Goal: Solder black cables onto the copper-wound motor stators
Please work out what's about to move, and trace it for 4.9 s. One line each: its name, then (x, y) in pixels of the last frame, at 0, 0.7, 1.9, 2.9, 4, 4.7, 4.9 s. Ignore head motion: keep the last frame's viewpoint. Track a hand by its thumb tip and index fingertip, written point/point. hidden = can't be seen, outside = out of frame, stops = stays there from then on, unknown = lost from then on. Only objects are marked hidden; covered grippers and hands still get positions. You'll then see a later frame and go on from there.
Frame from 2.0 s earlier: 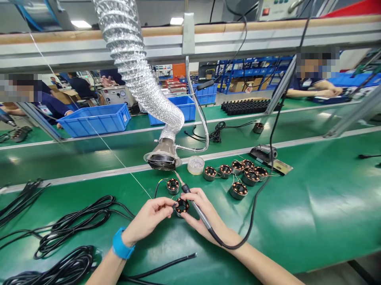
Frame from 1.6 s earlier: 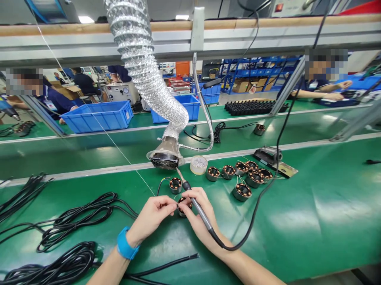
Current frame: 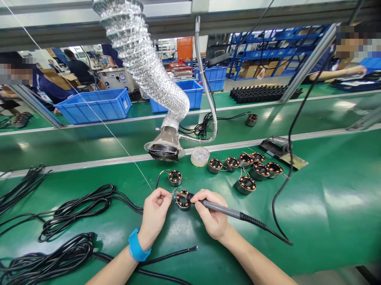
grey soldering iron: (215, 207) (216, 205) (216, 206) (194, 203) (188, 202) (191, 203) (192, 202)
right hand: (196, 201)/(193, 204) (197, 199)/(193, 202) (198, 200)/(194, 202) (184, 197)/(178, 192) (181, 198)/(173, 191) (182, 200)/(175, 191) (182, 199)/(176, 189)

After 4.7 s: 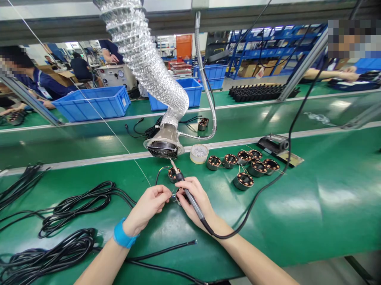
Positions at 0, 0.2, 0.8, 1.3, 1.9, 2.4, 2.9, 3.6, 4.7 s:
grey soldering iron: (190, 198) (191, 197) (218, 209) (220, 207) (206, 208) (185, 198) (186, 200) (193, 197) (211, 229)
right hand: (181, 195)/(175, 186) (181, 194)/(176, 184) (200, 199)/(194, 204) (202, 197)/(194, 201) (192, 198)/(185, 195) (179, 195)/(170, 186) (181, 197)/(171, 189) (183, 196)/(178, 185) (194, 214)/(187, 217)

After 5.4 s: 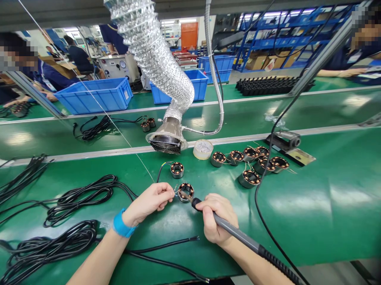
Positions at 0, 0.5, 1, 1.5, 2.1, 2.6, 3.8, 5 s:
grey soldering iron: (223, 223) (211, 202) (197, 196) stops
left hand: (177, 193)/(173, 198) (179, 193)/(173, 198) (180, 189)/(176, 201) (183, 192)/(177, 200) (180, 185)/(177, 193) (176, 184)/(172, 192) (180, 193)/(173, 196) (181, 190)/(177, 201)
right hand: (205, 207)/(198, 209) (201, 190)/(197, 180) (186, 198)/(187, 179) (187, 198)/(187, 180) (186, 198)/(186, 181) (186, 197)/(186, 181) (186, 195)/(185, 184) (186, 196)/(184, 185)

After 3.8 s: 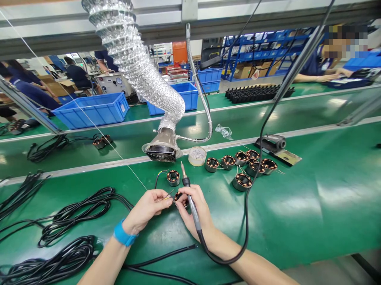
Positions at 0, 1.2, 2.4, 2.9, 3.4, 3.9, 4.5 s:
thin silver solder wire: (118, 154) (122, 152) (122, 151) (121, 160) (121, 155) (122, 156) (124, 159)

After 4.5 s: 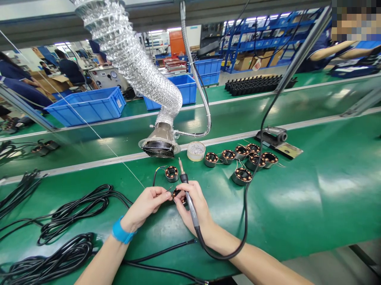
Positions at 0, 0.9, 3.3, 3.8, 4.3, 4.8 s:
grey soldering iron: (189, 199) (188, 205) hidden hidden (201, 182) (203, 189)
copper-wound motor stator: (179, 195) (183, 199) (67, 146) stops
coiled black cable: (77, 211) hidden (66, 206) (71, 164) (17, 156) (17, 156)
coiled black cable: (58, 259) (58, 259) (58, 259) (58, 259) (58, 259) outside
thin silver solder wire: (117, 156) hidden (50, 160) stops

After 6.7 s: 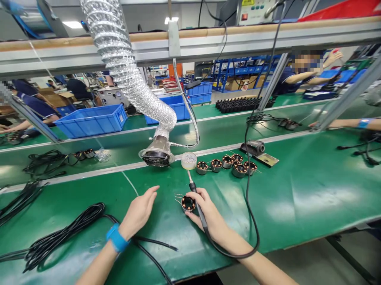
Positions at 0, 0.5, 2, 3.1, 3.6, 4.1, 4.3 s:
grey soldering iron: (198, 203) (185, 196) (185, 195) (187, 191) stops
copper-wound motor stator: (188, 203) (175, 198) (175, 197) (178, 192) stops
thin silver solder wire: (116, 162) (122, 153) (118, 159) (109, 157) (113, 159) (121, 150) (119, 153)
left hand: (154, 195)/(159, 190) (167, 186)/(165, 195) (168, 190)/(166, 197) (160, 198)/(163, 204) (165, 227)/(161, 227) (168, 199)/(167, 204) (168, 196)/(170, 197)
right hand: (190, 212)/(186, 196) (178, 208)/(174, 191) (176, 205)/(174, 189) (180, 199)/(178, 186) (178, 198)/(177, 186) (179, 199)/(177, 184) (177, 199)/(176, 183)

